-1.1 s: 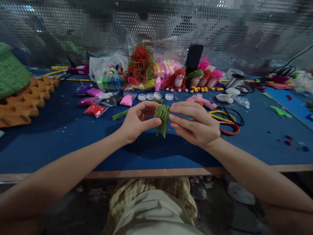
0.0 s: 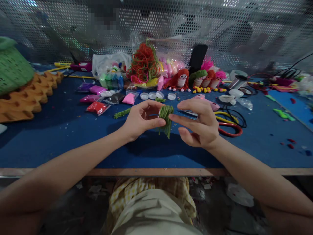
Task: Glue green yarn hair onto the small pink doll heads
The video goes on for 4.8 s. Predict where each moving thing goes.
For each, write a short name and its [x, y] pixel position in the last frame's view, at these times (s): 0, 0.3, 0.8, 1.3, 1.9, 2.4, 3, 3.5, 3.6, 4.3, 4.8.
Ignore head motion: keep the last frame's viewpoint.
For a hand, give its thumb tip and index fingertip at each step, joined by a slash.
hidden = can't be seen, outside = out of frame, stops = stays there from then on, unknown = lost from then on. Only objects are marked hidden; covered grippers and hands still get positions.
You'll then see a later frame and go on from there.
pink doll head with green yarn hair: [166, 117] [166, 118] [166, 117] [167, 116] [165, 117] [166, 117] [168, 116] [168, 113] [168, 113] [167, 112] [171, 112]
left hand: [166, 124]/[163, 108] [166, 124]/[163, 108] [164, 123]/[164, 108] [162, 114]/[168, 107] [164, 105]/[167, 112] [167, 112]/[167, 110] [169, 115]/[166, 105] [172, 121]/[161, 108] [170, 121]/[161, 109] [167, 115]/[166, 107] [167, 114]/[167, 107]
right hand: [180, 130]/[169, 119] [180, 132]/[168, 120] [187, 128]/[174, 106] [176, 111]/[178, 112] [172, 108]/[174, 113] [174, 111]/[177, 114] [175, 111]/[179, 115] [174, 112]/[178, 115] [174, 112]/[178, 116] [173, 111]/[179, 117] [176, 115]/[183, 122]

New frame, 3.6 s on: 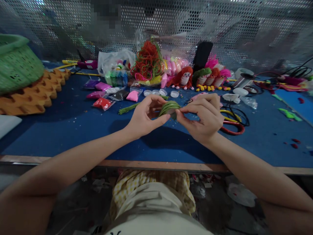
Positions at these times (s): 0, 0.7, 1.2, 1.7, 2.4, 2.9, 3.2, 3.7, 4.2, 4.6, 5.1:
pink doll head with green yarn hair: [170, 109] [170, 107] [174, 108] [175, 108] [177, 105] [169, 105] [169, 105] [170, 105] [169, 105] [168, 105] [166, 107]
left hand: [172, 116]/[164, 105] [169, 110]/[168, 103] [170, 109]/[170, 103] [173, 110]/[169, 101] [169, 105]/[171, 114] [161, 107]/[159, 112] [164, 106]/[160, 113] [165, 107]/[163, 113] [165, 107]/[162, 113] [162, 106]/[160, 111] [160, 105]/[156, 112]
right hand: [176, 108]/[180, 112] [176, 107]/[181, 113] [178, 111]/[184, 118] [179, 110]/[186, 120] [179, 111]/[187, 117] [174, 120]/[177, 120] [168, 120]/[170, 119] [175, 123]/[167, 119] [173, 123]/[168, 121] [174, 120]/[169, 119] [177, 117]/[178, 104]

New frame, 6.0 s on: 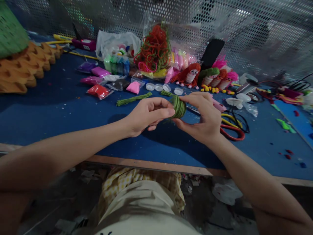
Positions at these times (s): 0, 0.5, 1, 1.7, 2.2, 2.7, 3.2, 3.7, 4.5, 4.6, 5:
pink doll head with green yarn hair: [178, 107] [179, 107] [181, 107] [181, 100] [176, 103] [175, 104] [179, 103] [177, 105] [172, 111] stops
left hand: [177, 113]/[170, 113] [176, 118]/[169, 115] [179, 121]/[174, 109] [169, 105]/[172, 107] [171, 101]/[166, 105] [175, 114]/[168, 109] [178, 111]/[172, 108] [176, 115]/[169, 112] [173, 111]/[165, 112] [171, 108]/[164, 112] [172, 110]/[163, 113]
right hand: [173, 118]/[177, 101] [174, 117]/[179, 98] [173, 117]/[187, 95] [178, 107]/[186, 93] [172, 112]/[180, 97] [170, 114]/[176, 99] [174, 113]/[182, 96] [172, 116]/[177, 99] [170, 116]/[173, 105] stops

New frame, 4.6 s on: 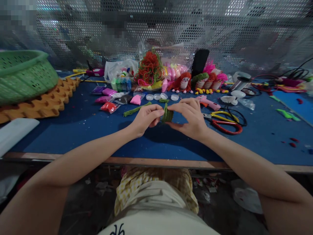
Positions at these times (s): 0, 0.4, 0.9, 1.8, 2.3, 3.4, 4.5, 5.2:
pink doll head with green yarn hair: [168, 114] [167, 116] [167, 116] [167, 117] [167, 118] [165, 121] stops
left hand: [165, 112]/[162, 116] [167, 114]/[161, 117] [167, 114]/[160, 118] [167, 112]/[157, 111] [165, 111]/[157, 109] [165, 106]/[165, 111] stops
right hand: [167, 119]/[167, 109] [167, 120]/[167, 110] [167, 120]/[166, 111] [167, 121]/[165, 111] [166, 123]/[163, 112] [165, 126]/[163, 115] [165, 127]/[163, 115] [223, 121]/[225, 125]

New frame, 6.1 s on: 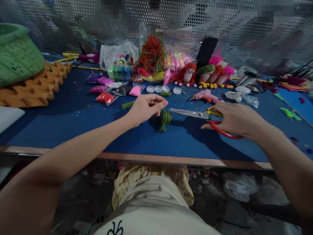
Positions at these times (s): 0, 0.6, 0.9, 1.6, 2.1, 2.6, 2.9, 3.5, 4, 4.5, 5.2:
pink doll head with green yarn hair: [165, 118] [165, 119] [165, 119] [167, 119] [170, 120] [175, 120] [168, 115] [173, 115] [170, 106] [166, 99] [176, 100]
scissors with red and yellow handles: [209, 117] [206, 117] [206, 116] [211, 110] [211, 107] [214, 105] [213, 105] [224, 116] [219, 122] [229, 122] [229, 122]
left hand: [168, 103]/[166, 105] [168, 104]/[167, 106] [168, 104]/[167, 106] [155, 98]/[154, 96] [171, 98]/[171, 98] [167, 78]/[167, 84] [159, 88]/[157, 88] [180, 121]/[176, 113] [177, 109]/[176, 102] [161, 94]/[169, 92] [171, 101]/[166, 102]
right hand: [200, 126]/[213, 116] [198, 124]/[210, 117] [198, 123]/[211, 119] [202, 117]/[217, 108] [206, 111]/[220, 102] [207, 110]/[223, 101] [208, 109]/[222, 103] [215, 121]/[232, 124] [220, 124]/[227, 125] [179, 98]/[175, 87] [191, 93]/[187, 94]

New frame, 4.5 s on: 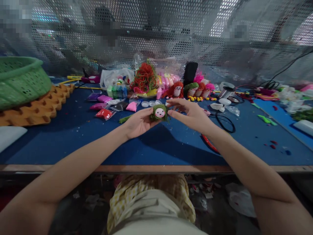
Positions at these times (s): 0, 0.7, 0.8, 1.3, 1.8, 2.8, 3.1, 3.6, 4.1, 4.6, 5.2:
pink doll head with green yarn hair: [159, 113] [168, 114] [167, 113] [170, 113] [171, 114] [168, 111] [163, 112] [159, 109] [163, 115] [163, 114] [145, 96]
left hand: [154, 109]/[160, 107] [162, 115]/[158, 116] [163, 115]/[159, 115] [166, 120]/[163, 117] [165, 119]/[161, 116] [162, 114]/[159, 113] [160, 112]/[159, 111] [156, 109]/[156, 107] [160, 113]/[160, 112] [159, 112]/[160, 111] [140, 101]/[141, 96]
right hand: [168, 112]/[165, 103] [178, 108]/[175, 108] [175, 114]/[175, 112] [171, 119]/[169, 117] [170, 122]/[168, 120] [173, 122]/[172, 120] [172, 113]/[170, 107] [177, 109]/[175, 111] [173, 114]/[169, 115] [174, 117]/[175, 119] [174, 115]/[179, 123]

